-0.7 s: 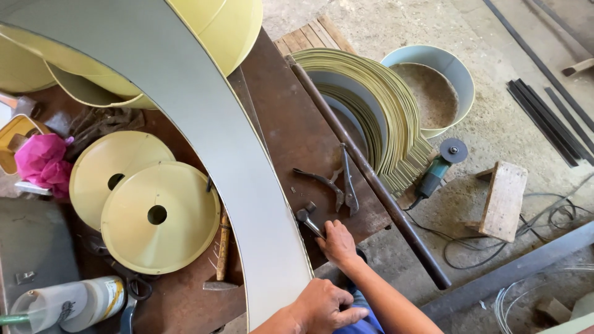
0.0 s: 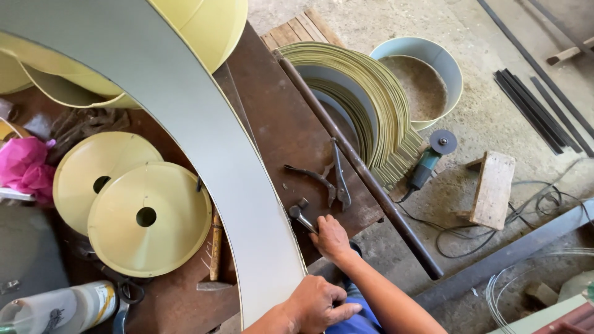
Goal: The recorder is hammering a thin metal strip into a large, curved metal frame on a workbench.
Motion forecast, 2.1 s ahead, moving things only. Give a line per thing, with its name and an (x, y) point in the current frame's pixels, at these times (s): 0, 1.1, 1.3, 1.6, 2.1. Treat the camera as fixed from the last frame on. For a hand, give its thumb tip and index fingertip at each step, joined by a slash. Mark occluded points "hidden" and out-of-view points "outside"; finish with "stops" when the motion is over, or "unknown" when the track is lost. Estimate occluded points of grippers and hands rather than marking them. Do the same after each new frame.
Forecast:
large curved gray metal sheet: (213, 137) (210, 148) (211, 152) (223, 149) (219, 152)
steel-handled hammer: (320, 238) (325, 239) (327, 243) (306, 229) (306, 229)
left hand: (357, 309)/(336, 312) (357, 321)/(328, 322) (360, 326)/(333, 326) outside/(335, 332) (349, 320)/(327, 323)
right hand: (312, 236)/(320, 225) (316, 233)/(321, 230) (318, 236)/(323, 235) (294, 223)/(307, 206) (283, 219)/(286, 212)

